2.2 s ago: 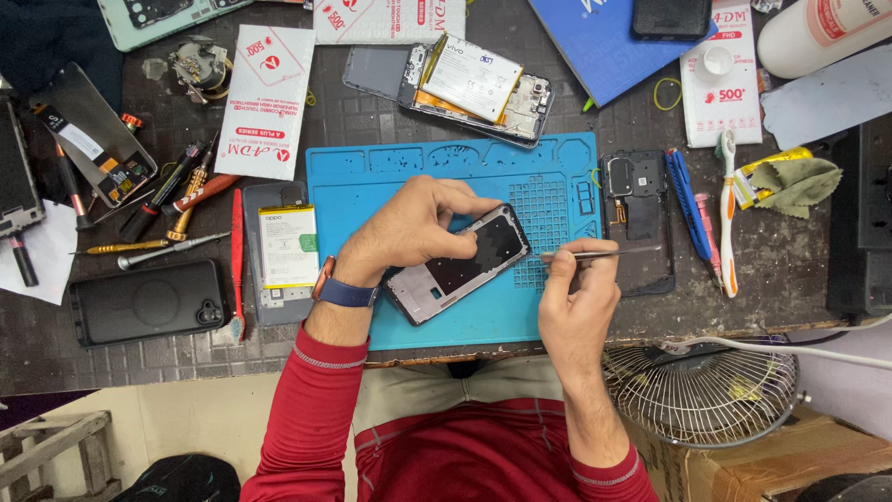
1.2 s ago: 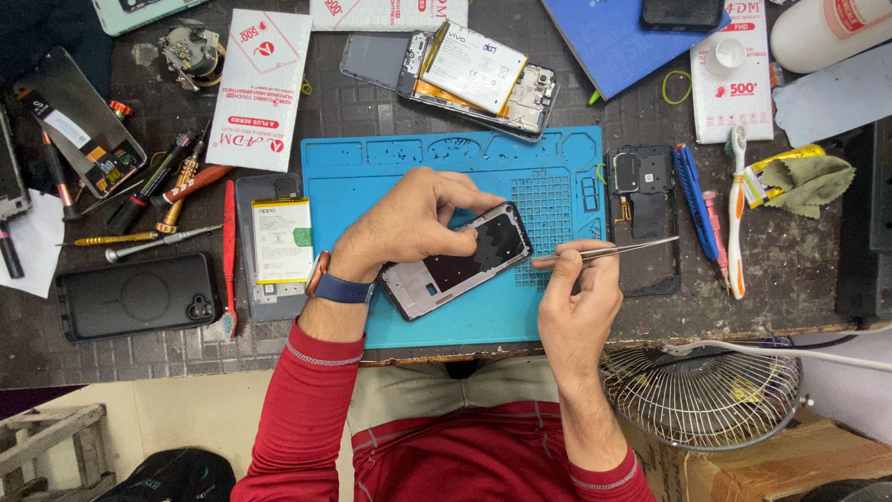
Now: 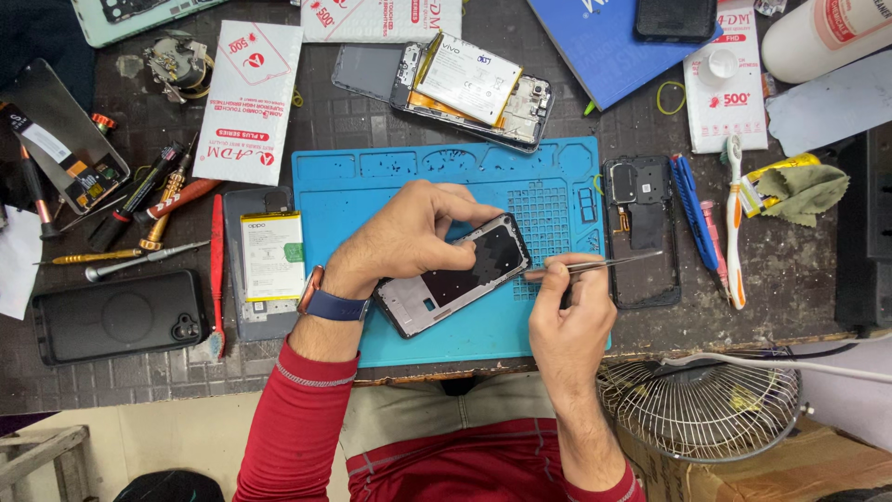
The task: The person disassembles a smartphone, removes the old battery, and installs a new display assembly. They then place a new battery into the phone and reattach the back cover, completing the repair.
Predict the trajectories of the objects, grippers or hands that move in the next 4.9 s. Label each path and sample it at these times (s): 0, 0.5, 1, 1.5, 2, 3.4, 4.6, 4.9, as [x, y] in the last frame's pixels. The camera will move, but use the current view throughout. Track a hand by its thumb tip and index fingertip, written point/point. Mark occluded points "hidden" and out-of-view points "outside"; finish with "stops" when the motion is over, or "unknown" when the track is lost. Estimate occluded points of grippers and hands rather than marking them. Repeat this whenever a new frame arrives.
phone mid-frame chassis: [454, 275] [454, 275] [452, 276] [452, 275] [452, 274] [467, 261] [461, 255] [458, 256]
metal tweezers: [594, 264] [601, 264] [599, 261] [602, 262] [598, 261] [648, 277] [638, 273] [638, 274]
left hand: [470, 255]/[504, 216] [470, 256]/[504, 217] [469, 255]/[503, 216] [469, 255]/[504, 218] [470, 255]/[503, 216] [480, 223]/[504, 200] [473, 209]/[511, 201] [471, 212]/[509, 204]
right hand: [557, 263]/[556, 262] [565, 261]/[562, 261] [561, 261]/[551, 262] [563, 259]/[553, 258] [560, 261]/[547, 262] [606, 266]/[588, 259] [595, 268]/[576, 266] [593, 269]/[574, 267]

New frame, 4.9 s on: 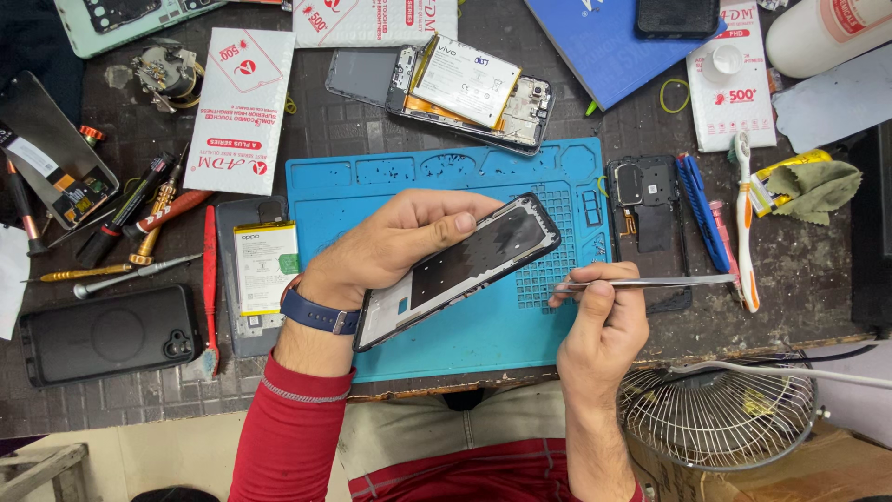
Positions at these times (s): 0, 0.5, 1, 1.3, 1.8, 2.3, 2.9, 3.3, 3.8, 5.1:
phone mid-frame chassis: [459, 269] [446, 253] [416, 218] [415, 216] [427, 237] [457, 252] [460, 257] [463, 253] [469, 265] [436, 247]
metal tweezers: [644, 283] [641, 282] [640, 280] [641, 279] [641, 277] [641, 277] [618, 289] [512, 350] [500, 346] [568, 290]
left hand: [471, 224]/[509, 214] [466, 207]/[505, 206] [434, 186]/[483, 203] [431, 177]/[475, 205] [452, 191]/[485, 198] [473, 202]/[492, 207] [470, 199]/[483, 213] [473, 197]/[487, 216] [483, 212]/[492, 229] [462, 203]/[481, 215]
right hand: [598, 279]/[578, 277] [594, 278]/[575, 276] [592, 277]/[570, 273] [593, 275]/[571, 271] [594, 274]/[572, 270] [593, 275]/[572, 270] [579, 294]/[552, 300] [528, 334]/[491, 306] [516, 322]/[486, 299] [565, 291]/[544, 285]

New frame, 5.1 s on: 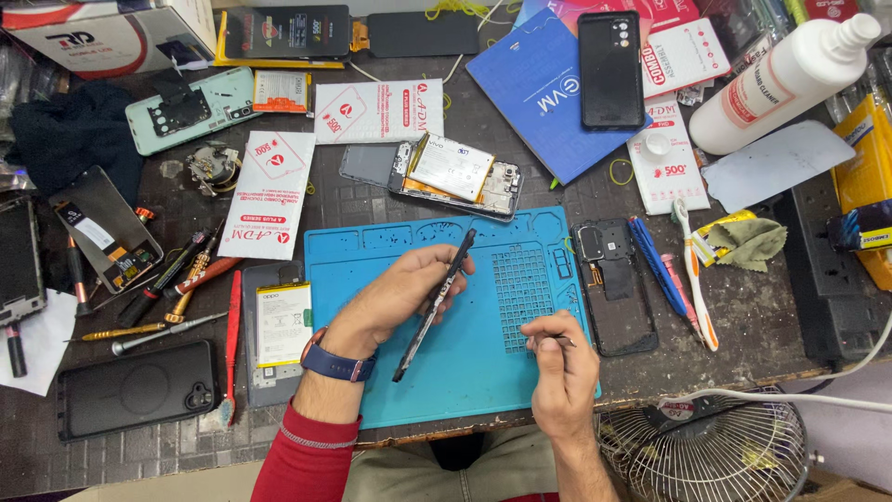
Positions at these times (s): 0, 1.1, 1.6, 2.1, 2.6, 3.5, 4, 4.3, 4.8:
phone mid-frame chassis: [433, 304] [447, 316] [444, 319] [443, 318] [446, 320] stops
metal tweezers: [549, 336] [722, 259] [746, 263] stops
white Kuber display pouch: hidden hidden hidden outside outside [542, 205] [525, 226] [516, 225] [459, 155]
grey and blue display panel with orange flex cable: hidden hidden hidden hidden hidden [626, 158] [584, 170] [583, 172] [615, 157]
left hand: [453, 266]/[470, 276] [458, 281]/[457, 275] [459, 286]/[459, 275] [458, 284]/[457, 271] [459, 287]/[459, 274] [462, 285]/[456, 281] [442, 277]/[450, 226] [446, 246]/[455, 232] [423, 254]/[427, 215]
right hand: [546, 336]/[528, 332] [738, 290]/[740, 267] [802, 253]/[821, 250] outside outside [602, 224]/[584, 192] [582, 231]/[574, 186] [627, 204]/[585, 178] [646, 195]/[614, 179]

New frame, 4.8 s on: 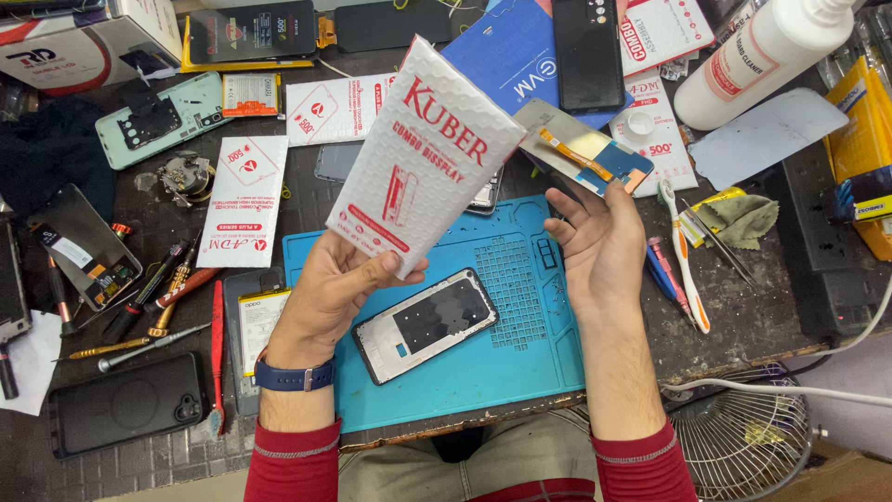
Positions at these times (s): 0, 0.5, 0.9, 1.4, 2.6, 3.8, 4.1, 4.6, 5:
white Kuber display pouch: [425, 156] [419, 184] [426, 190] [453, 268] [639, 222] [661, 133] [636, 87] [480, 122] [480, 122]
silver-backed Kuber display panel: hidden hidden hidden hidden [466, 249] [447, 227] [449, 227] [449, 245] [448, 277]
grey and blue display panel with orange flex cable: [583, 149] [413, 118] stops
left hand: [393, 259]/[398, 219] [429, 281]/[426, 231] [456, 293]/[444, 235] [354, 259]/[403, 211] [429, 253]/[438, 234] [399, 241]/[407, 218] [401, 240]/[411, 221] [387, 231]/[417, 230] [401, 243]/[423, 256]
right hand: [619, 185]/[586, 172] [557, 201]/[537, 182] [490, 268]/[474, 221] [513, 253]/[504, 233] [743, 271]/[706, 155] [666, 200]/[714, 206] [651, 198]/[662, 167] [534, 236]/[494, 226] [514, 247]/[439, 274]

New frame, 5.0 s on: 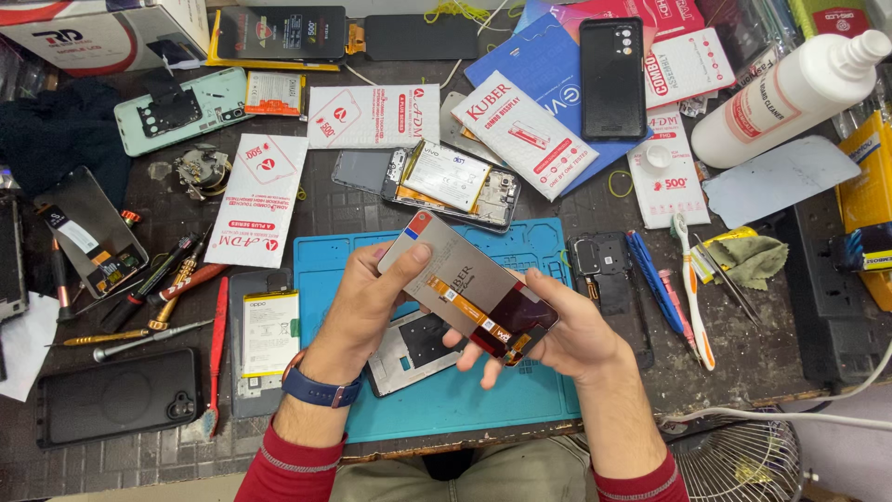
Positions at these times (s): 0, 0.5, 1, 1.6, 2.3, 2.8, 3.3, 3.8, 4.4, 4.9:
phone mid-frame chassis: [422, 349] [422, 349] [450, 332] [439, 303] [387, 332] stops
silver-backed Kuber display panel: [467, 287] [516, 273] [589, 234] [593, 238] [623, 296] [522, 346] [449, 348] [448, 348] [449, 354] [462, 358]
left hand: [423, 249]/[442, 264] [398, 248]/[453, 253] [471, 367]/[455, 292] [467, 334]/[447, 252] [473, 291]/[490, 277] [441, 272]/[469, 256] [395, 260]/[448, 250] [414, 265]/[448, 259] [440, 284]/[460, 260] [466, 290]/[480, 285]
right hand: [537, 263]/[456, 283] [579, 307]/[488, 268] [603, 296]/[546, 225] [568, 318]/[566, 218] [538, 328]/[612, 233] [447, 347]/[529, 306] [454, 345]/[458, 333] [505, 325]/[469, 319] [515, 322]/[478, 287] [495, 299]/[507, 287]

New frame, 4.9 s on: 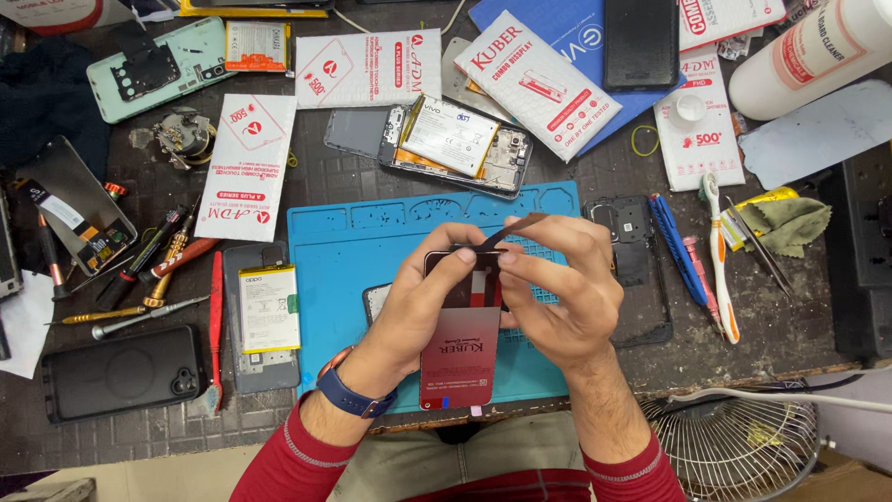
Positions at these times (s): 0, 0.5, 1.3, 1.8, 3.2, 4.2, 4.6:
small blue protective film: hidden hidden hidden hidden [489, 253] [553, 175] [566, 172]
left hand: [466, 256]/[482, 249] [483, 265]/[498, 259] [486, 271]/[505, 262] [482, 265]/[505, 252] [437, 247]/[485, 222] [440, 231]/[482, 205] [425, 223]/[477, 210]
right hand: [497, 266]/[511, 255] [498, 264]/[520, 242] [500, 258]/[521, 252] [497, 256]/[517, 257] [484, 261]/[517, 240] [581, 174]/[599, 161] [611, 133]/[615, 121]

